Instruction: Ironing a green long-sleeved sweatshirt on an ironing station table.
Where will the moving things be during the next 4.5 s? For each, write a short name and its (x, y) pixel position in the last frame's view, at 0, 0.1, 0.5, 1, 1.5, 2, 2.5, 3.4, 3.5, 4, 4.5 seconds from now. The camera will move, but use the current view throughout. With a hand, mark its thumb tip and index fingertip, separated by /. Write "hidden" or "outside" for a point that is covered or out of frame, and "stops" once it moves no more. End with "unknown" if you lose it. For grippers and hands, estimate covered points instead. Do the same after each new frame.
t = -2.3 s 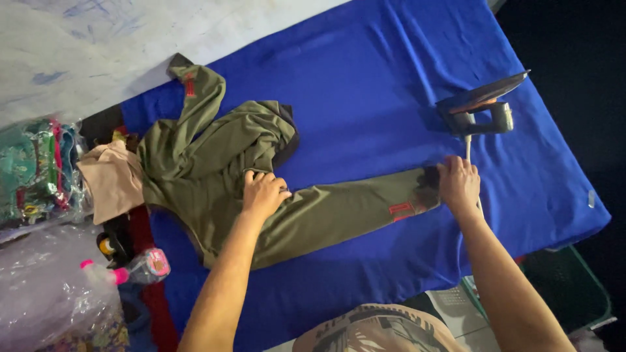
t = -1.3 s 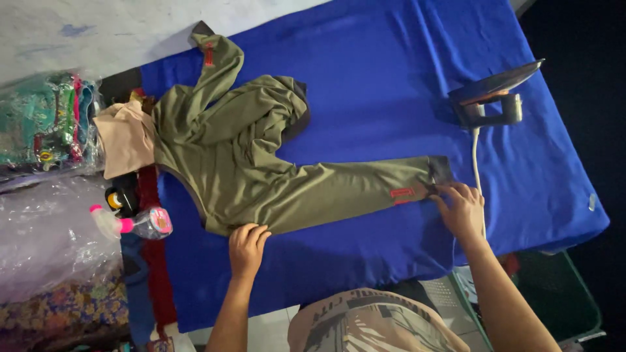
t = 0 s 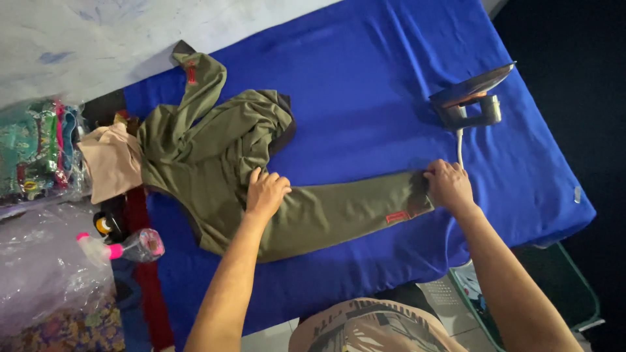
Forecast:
corded clothes iron: (472, 99) (472, 99) (472, 99) (472, 99) (472, 99) (472, 99) (472, 99) (472, 99) (472, 99) (427, 117) (321, 195)
left hand: (290, 192)/(286, 188) (292, 185)/(287, 183) (326, 192)/(324, 179) (334, 206)/(322, 179) (235, 224)/(213, 217) (219, 250)/(198, 254) (269, 187)/(271, 172) (311, 218)/(293, 196) (313, 220)/(294, 198) (309, 217)/(291, 194) (299, 214)/(287, 191)
right hand: (425, 176)/(430, 172) (426, 169)/(431, 166) (432, 159)/(443, 158) (409, 174)/(415, 160) (408, 171)/(414, 158) (410, 169)/(417, 158) (413, 174)/(419, 160) (432, 155)/(449, 146) (452, 134)/(487, 127) (427, 123)/(451, 125) (309, 192)/(323, 186)

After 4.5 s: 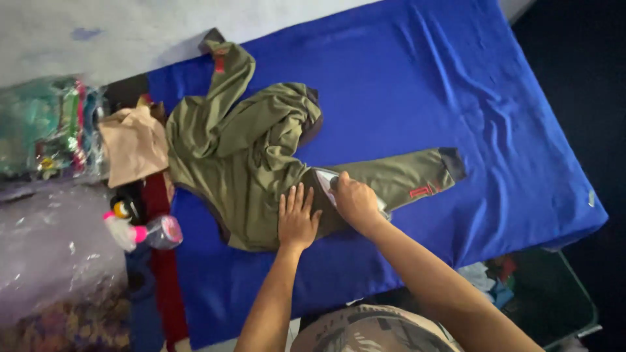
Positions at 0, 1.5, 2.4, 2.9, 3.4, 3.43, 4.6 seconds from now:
corded clothes iron: (347, 196) (407, 198) (337, 217) (324, 226) (326, 219) (327, 215) (338, 221)
left hand: (320, 212)/(310, 189) (297, 237)/(279, 215) (269, 236)/(262, 220) (266, 237)/(261, 223) (279, 238)/(260, 223) stops
right hand: (333, 191)/(348, 186) (392, 195)/(407, 181) (319, 227)/(328, 211) (308, 242)/(314, 223) (306, 228)/(319, 214) (307, 222)/(321, 209) (319, 231)/(331, 216)

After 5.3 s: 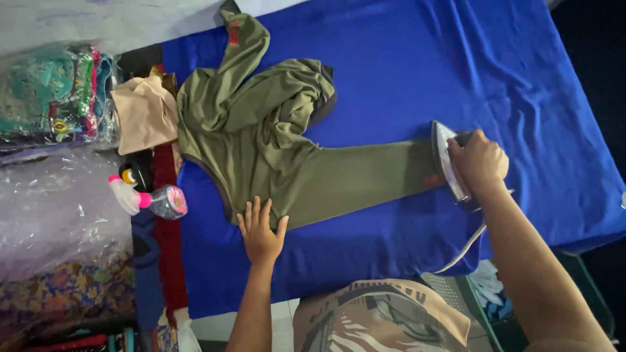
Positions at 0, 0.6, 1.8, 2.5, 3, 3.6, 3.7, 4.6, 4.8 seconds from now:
corded clothes iron: (457, 163) (360, 202) (390, 188) (416, 170) (413, 184) (361, 177) (394, 167) (319, 202) (355, 180)
left hand: (286, 217)/(268, 200) (274, 215)/(264, 201) stops
right hand: (451, 141)/(475, 145) (346, 214)/(354, 199) (381, 189)/(395, 171) (407, 151)/(426, 152) (408, 184)/(424, 164) (349, 161)/(368, 160) (386, 150)/(404, 150) (301, 200)/(319, 189) (343, 169)/(364, 163)

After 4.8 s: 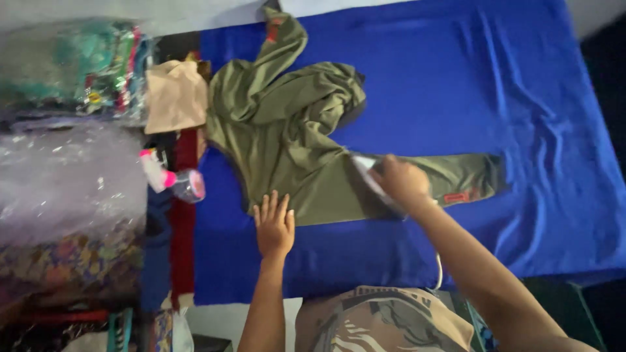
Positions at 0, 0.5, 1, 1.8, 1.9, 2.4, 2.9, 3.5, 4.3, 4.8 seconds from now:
olive green sweatshirt: (303, 145) (303, 145) (303, 145) (295, 130) (293, 124) (292, 130) (241, 221) (288, 157) (308, 132) (308, 133)
corded clothes iron: (383, 183) (479, 182) (563, 159) stops
left hand: (291, 212)/(286, 196) (293, 213)/(288, 196) (292, 211)/(283, 194) (318, 149)/(319, 146) (337, 129)/(335, 125) (339, 123)/(328, 124) (272, 238)/(261, 239) (319, 106)/(311, 108) (382, 144)/(377, 119) (385, 163)/(388, 159)
right hand: (370, 172)/(390, 168) (483, 159)/(498, 168) (585, 170)/(580, 167) (484, 186)/(484, 180) (488, 183)/(490, 181) (479, 193)/(481, 190) (446, 227)/(442, 233) (464, 191)/(468, 193) (478, 189)/(494, 188) (479, 201)/(483, 196)

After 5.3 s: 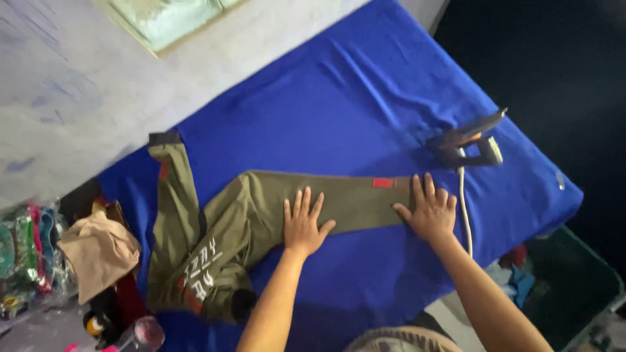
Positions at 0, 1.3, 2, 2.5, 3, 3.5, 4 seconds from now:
olive green sweatshirt: (245, 223) (245, 223) (245, 223) (230, 235) (234, 223) stops
corded clothes iron: (468, 141) (313, 207) (288, 214) (276, 210) (277, 205) (331, 205) (425, 206)
left hand: (333, 218)/(320, 190) (283, 257)/(268, 247) (255, 227)/(239, 214) (215, 202)/(198, 192) (240, 198)/(235, 188) (269, 216)/(250, 201) (272, 224)/(253, 209)
right hand: (397, 203)/(417, 173) (295, 208)/(304, 197) (273, 208)/(289, 197) (258, 203)/(274, 187) (260, 197)/(269, 182) (325, 194)/(332, 188) (420, 188)/(437, 182)

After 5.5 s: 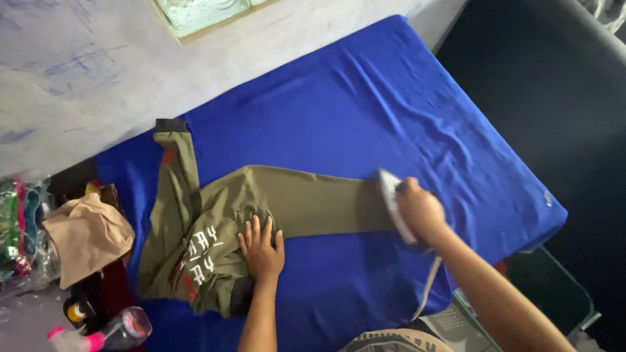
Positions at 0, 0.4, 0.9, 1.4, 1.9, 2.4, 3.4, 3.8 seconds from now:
corded clothes iron: (402, 207) (418, 210) (294, 212) (283, 214) (304, 197) (419, 204) (275, 199) (345, 204)
left hand: (280, 231)/(268, 217) (278, 232)/(262, 216) (270, 235)/(256, 218) (269, 237)/(255, 219) (274, 237)/(270, 217) (270, 236)/(268, 218) stops
right hand: (402, 192)/(410, 190) (409, 199)/(419, 187) (280, 202)/(293, 188) (269, 207)/(282, 195) (291, 184)/(303, 176) (413, 184)/(431, 183) (257, 183)/(270, 175) (335, 193)/(351, 186)

